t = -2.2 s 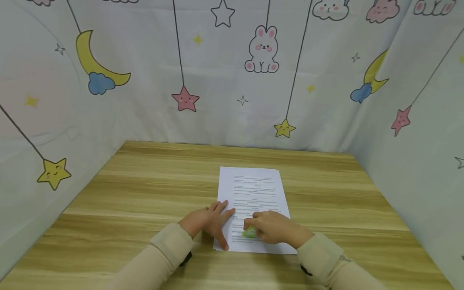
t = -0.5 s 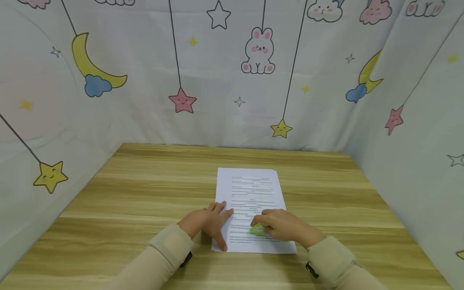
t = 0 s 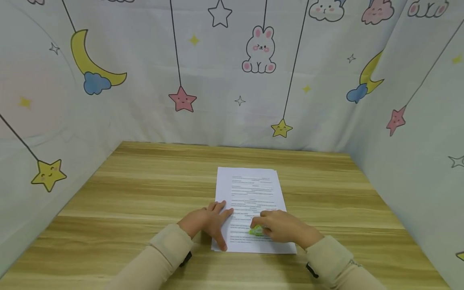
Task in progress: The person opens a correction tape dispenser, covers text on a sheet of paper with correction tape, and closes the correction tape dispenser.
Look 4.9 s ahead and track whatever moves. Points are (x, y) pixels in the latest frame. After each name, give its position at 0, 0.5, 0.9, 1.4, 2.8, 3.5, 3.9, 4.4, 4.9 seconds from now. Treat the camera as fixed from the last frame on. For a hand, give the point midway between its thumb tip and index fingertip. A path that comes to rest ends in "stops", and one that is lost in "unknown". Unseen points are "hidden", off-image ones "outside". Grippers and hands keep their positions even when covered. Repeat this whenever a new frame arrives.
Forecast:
green correction tape dispenser: (257, 231) (261, 231) (264, 231) (275, 231) (292, 232) (296, 226) (271, 236) (269, 235) (274, 235)
right hand: (254, 227) (257, 227) (261, 227) (272, 227) (287, 229) (287, 225) (265, 232) (264, 233) (270, 233)

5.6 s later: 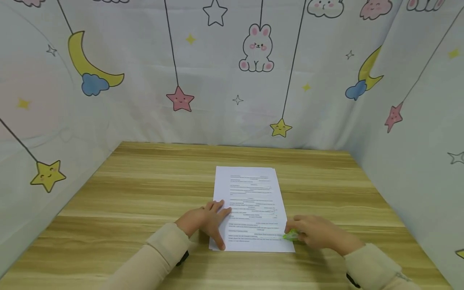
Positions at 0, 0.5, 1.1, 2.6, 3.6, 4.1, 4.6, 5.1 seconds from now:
green correction tape dispenser: (293, 235) (291, 230) (244, 235) (243, 237) (264, 237) (275, 237) (283, 232) (284, 228)
right hand: (287, 232) (282, 226) (238, 231) (240, 234) (260, 234) (271, 234) (276, 231) (275, 223)

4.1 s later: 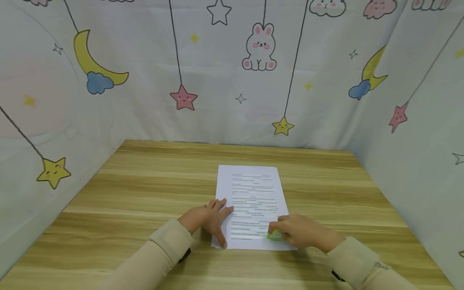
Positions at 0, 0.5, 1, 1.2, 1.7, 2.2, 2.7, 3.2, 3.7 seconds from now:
green correction tape dispenser: (276, 235) (285, 231) (286, 227) (284, 222) (271, 220) (270, 221) (272, 228) (263, 239) (282, 219)
left hand: (227, 224) (226, 224) (234, 218) (243, 215) (257, 222) (251, 224) (249, 224) (247, 230) (245, 219)
right hand: (272, 232) (277, 229) (277, 222) (275, 219) (261, 217) (260, 217) (262, 224) (254, 238) (273, 217)

